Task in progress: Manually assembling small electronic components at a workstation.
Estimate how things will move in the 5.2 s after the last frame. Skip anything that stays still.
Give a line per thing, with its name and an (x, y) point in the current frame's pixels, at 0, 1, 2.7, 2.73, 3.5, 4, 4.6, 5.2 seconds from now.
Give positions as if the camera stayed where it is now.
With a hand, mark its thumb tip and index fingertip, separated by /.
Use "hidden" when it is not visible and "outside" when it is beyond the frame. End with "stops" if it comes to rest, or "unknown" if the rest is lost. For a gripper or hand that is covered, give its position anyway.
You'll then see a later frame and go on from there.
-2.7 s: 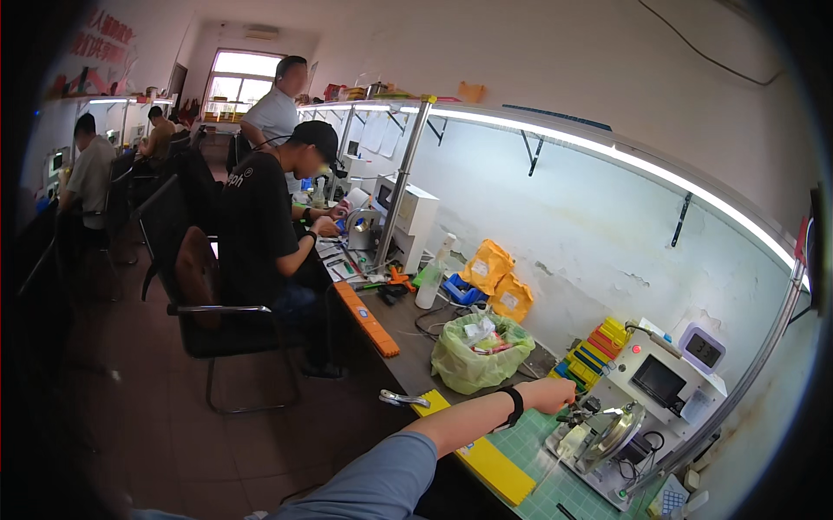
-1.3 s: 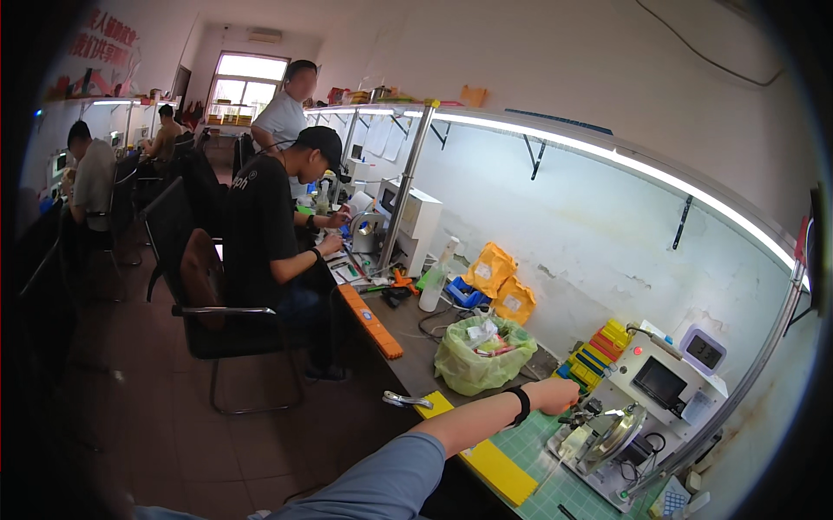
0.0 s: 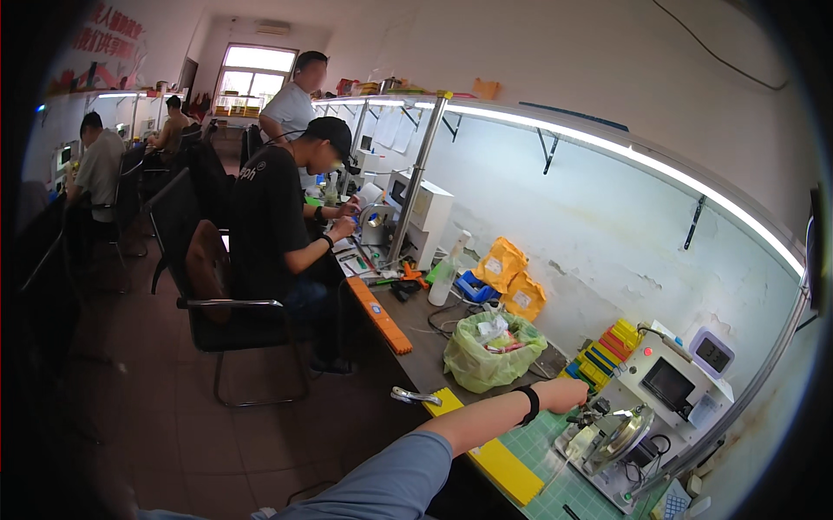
right hand: outside (551, 316)/(444, 313) (463, 492)/(441, 463) (462, 493)/(440, 463) (384, 364)/(377, 321) (616, 507)/(618, 488) unknown

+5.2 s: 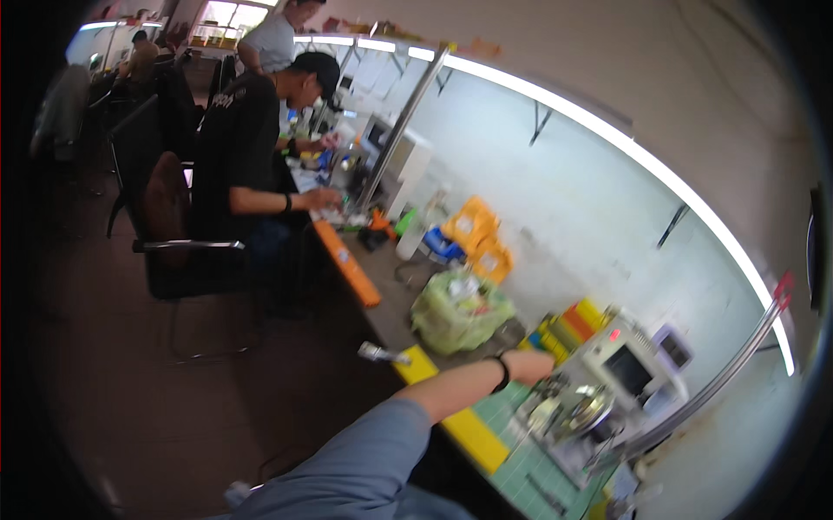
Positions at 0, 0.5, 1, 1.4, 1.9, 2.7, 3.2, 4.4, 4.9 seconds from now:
small metal thread snips: hidden hidden (553, 502) (553, 502) (553, 502) (552, 504) (568, 485) (553, 409) (552, 412)
left hand: (530, 391)/(532, 391) (528, 380)/(534, 380) (527, 377)/(534, 376) (529, 380)/(536, 381) (550, 376)/(557, 371) (568, 383)/(568, 384) (556, 387)/(555, 388) (554, 384)/(553, 387) (555, 377)/(553, 382)
right hand: outside outside outside outside (556, 519)/(558, 508) (550, 510)/(558, 500) (563, 491)/(570, 482) (562, 412)/(555, 403) (559, 415)/(553, 408)

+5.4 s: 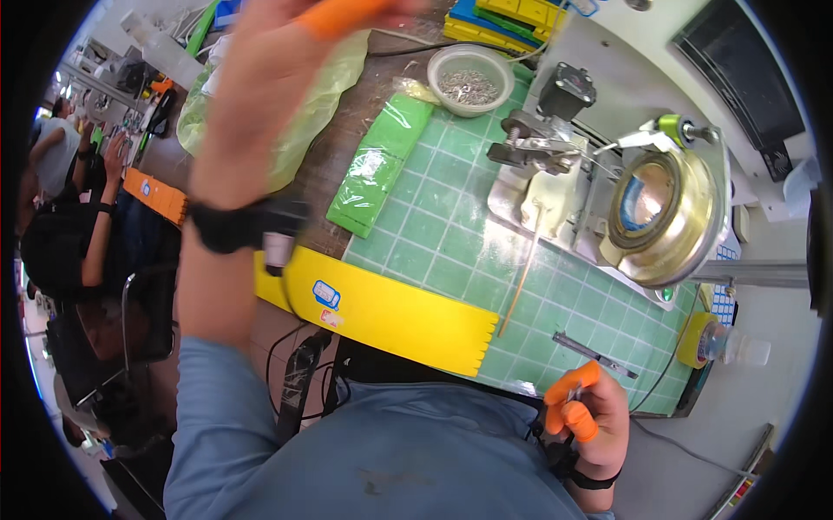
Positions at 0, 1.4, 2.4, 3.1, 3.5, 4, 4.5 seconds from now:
small metal thread snips: (574, 394) (605, 342) stops
left hand: (393, 40)/(417, 17) (472, 448)/(487, 421) (491, 496)/(513, 477) (451, 338)/(510, 267) (484, 248)/(529, 160) (511, 179)/(531, 146) (536, 210)/(556, 195)
right hand: (561, 408)/(554, 399) (486, 420)/(493, 380) unknown

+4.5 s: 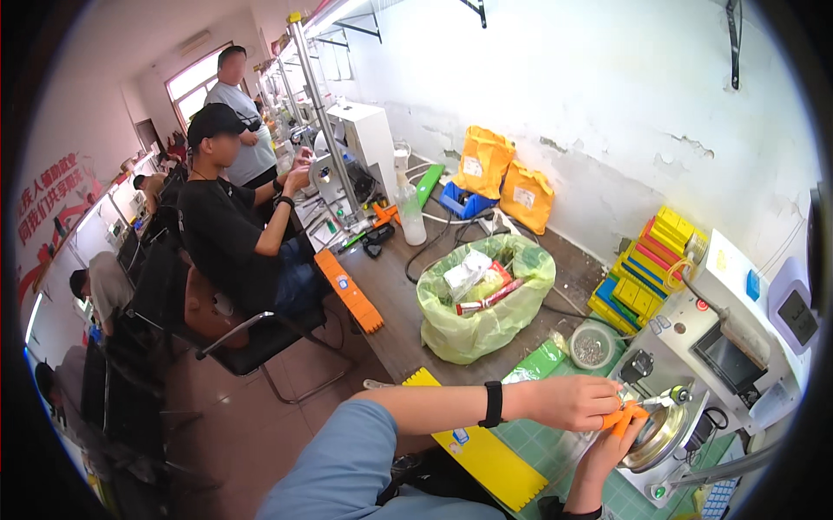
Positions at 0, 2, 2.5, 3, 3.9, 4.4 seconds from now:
white glue bottle with blue nozzle: hidden hidden hidden (725, 482) (726, 428) (705, 432)
left hand: (596, 421)/(608, 415) (621, 427)/(620, 420) (615, 426)/(618, 417) (610, 426)/(611, 418) (596, 420)/(605, 413) (611, 427)/(618, 419)

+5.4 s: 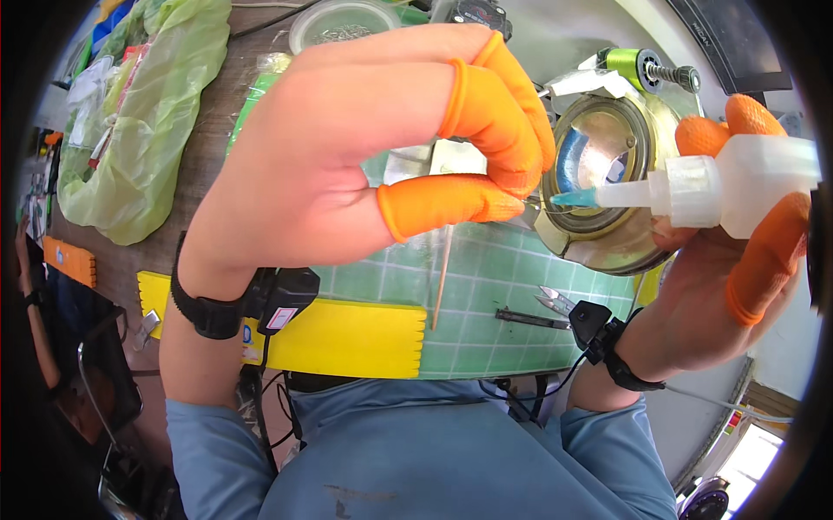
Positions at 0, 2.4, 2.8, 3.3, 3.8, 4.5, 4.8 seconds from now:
white glue bottle with blue nozzle: (729, 186) hidden (754, 329) hidden hidden hidden hidden
left hand: (485, 202)/(501, 182) (503, 180)/(508, 151) (407, 116)/(392, 92) (505, 162)/(507, 131) (518, 183)/(505, 159) (501, 185)/(482, 163) (507, 180)/(488, 158)
right hand: (809, 234)/(758, 132) (759, 329)/(758, 310) (755, 325)/(756, 317) (711, 302)/(713, 286) unknown

